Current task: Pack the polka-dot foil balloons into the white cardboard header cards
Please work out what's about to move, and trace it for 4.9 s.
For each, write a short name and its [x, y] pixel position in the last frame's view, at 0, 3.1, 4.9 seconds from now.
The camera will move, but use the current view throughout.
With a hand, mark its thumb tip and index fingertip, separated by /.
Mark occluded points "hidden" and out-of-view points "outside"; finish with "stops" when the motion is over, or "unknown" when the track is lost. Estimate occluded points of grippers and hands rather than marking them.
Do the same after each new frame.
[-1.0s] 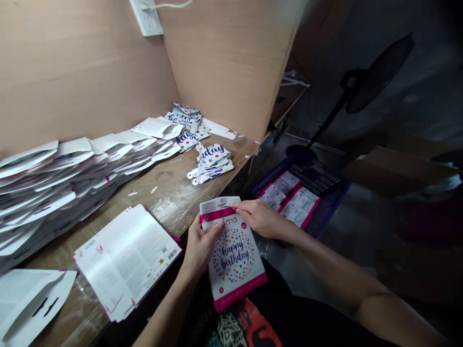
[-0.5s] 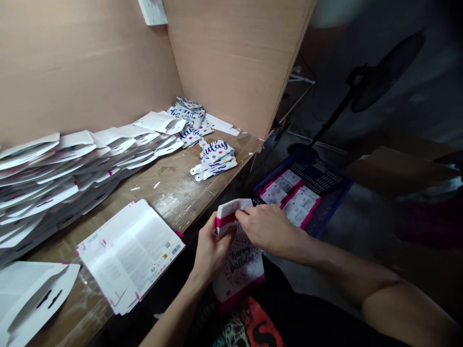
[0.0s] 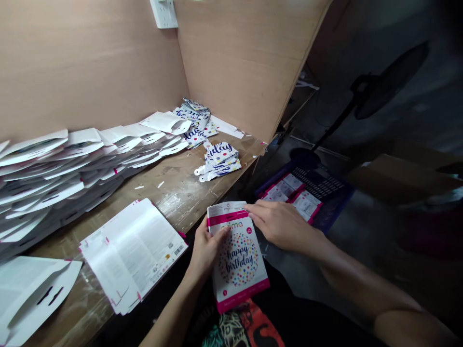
stack of pink and white birthday header cards: [237, 256] hidden outside
left hand: [232, 226]/[226, 215] [236, 251]/[240, 245] outside

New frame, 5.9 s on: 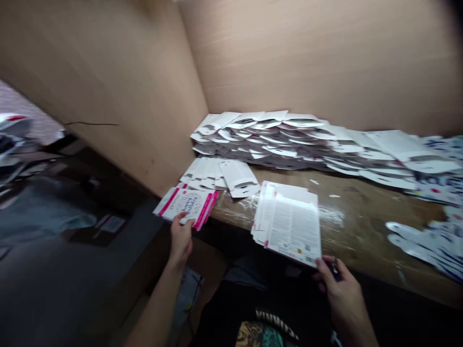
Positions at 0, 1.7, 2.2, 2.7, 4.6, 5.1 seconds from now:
stack of pink and white birthday header cards: [187, 205] [193, 196] stops
thin stack of birthday header cards: [293, 224] [418, 213] [396, 227] [413, 269] outside outside
left hand: [192, 217]/[184, 213] [407, 200]/[397, 183] [400, 216]/[394, 203] [405, 249]/[399, 237] unknown

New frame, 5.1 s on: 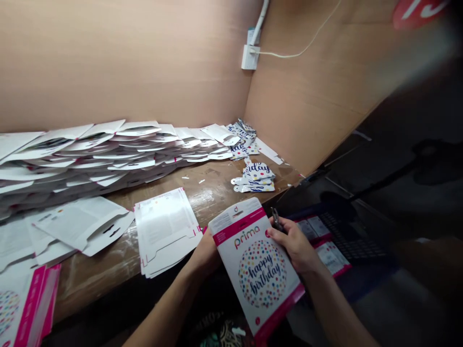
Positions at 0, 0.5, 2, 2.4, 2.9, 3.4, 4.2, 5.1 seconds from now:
thin stack of birthday header cards: [258, 268] [239, 237] [199, 196] stops
thick stack of birthday header cards: [167, 229] [167, 229] [180, 233] [153, 205] [156, 209] [178, 224] [188, 240] [161, 288]
small blue-handled cutters: [278, 224] [268, 197] [214, 236] [218, 195] [190, 203] [201, 204] [213, 213] hidden
left hand: [243, 232]/[240, 233] [235, 259]/[235, 263] [156, 261]/[174, 247] [139, 210]/[134, 205] [146, 215]/[131, 207] [140, 217]/[167, 211] [163, 238]/[166, 227] unknown
right hand: [269, 231]/[270, 228] [253, 205]/[258, 200] [200, 242]/[206, 234] [202, 200]/[206, 185] [177, 206]/[177, 192] [189, 210]/[192, 207] [199, 219]/[203, 210] [131, 240]/[129, 251]

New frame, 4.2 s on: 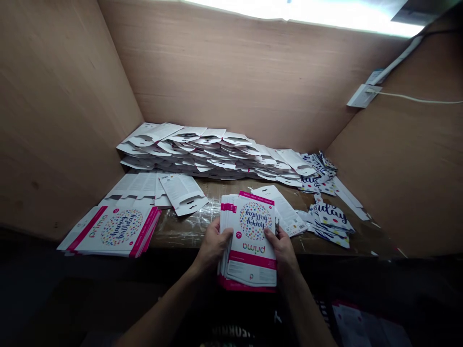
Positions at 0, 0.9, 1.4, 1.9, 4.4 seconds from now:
thick stack of birthday header cards: [250, 241] [241, 268] [219, 236] [220, 281] [237, 213]
small blue-handled cutters: [277, 230] hidden hidden [268, 302] [271, 223]
right hand: [265, 228]/[265, 222] [231, 217]/[226, 224] [235, 240]/[251, 238] [251, 322]/[262, 300] [272, 211]/[272, 209]

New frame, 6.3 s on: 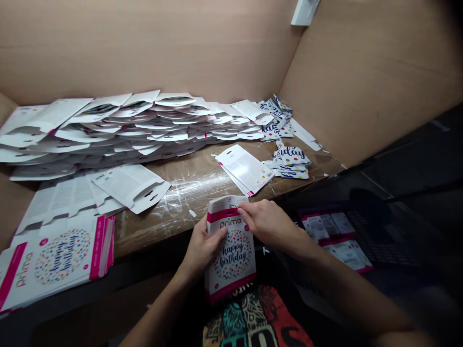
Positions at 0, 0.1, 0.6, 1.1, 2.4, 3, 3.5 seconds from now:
thick stack of birthday header cards: [230, 251] [231, 250] [234, 252] [218, 232] [177, 257] [188, 261] [230, 236]
left hand: [231, 227]/[228, 218] [231, 228]/[230, 220] [235, 230]/[237, 213] [216, 213]/[209, 207] [214, 223]/[212, 217] [224, 238]/[221, 230] [214, 203]/[203, 193]
right hand: [239, 210]/[242, 219] [239, 210]/[243, 219] [244, 210]/[243, 214] [296, 159]/[291, 172] [257, 206]/[261, 220] [230, 213]/[232, 216] [277, 196]/[251, 203]

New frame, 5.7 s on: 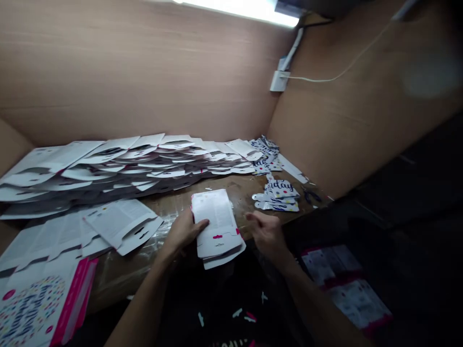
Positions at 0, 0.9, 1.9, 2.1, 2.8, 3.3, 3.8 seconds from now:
thick stack of birthday header cards: [217, 227] [231, 243] stops
single white header card: [216, 222] [225, 194] [229, 180] [223, 178] stops
folded polka-dot foil balloon: [280, 188] [280, 188] [281, 185] [285, 178] [233, 203] [226, 203] hidden
right hand: [246, 223]/[250, 239] [249, 207]/[247, 212] [284, 184]/[292, 188] [290, 181]/[296, 180] [240, 207]/[229, 200] [236, 208]/[226, 196] [229, 207]/[229, 200]

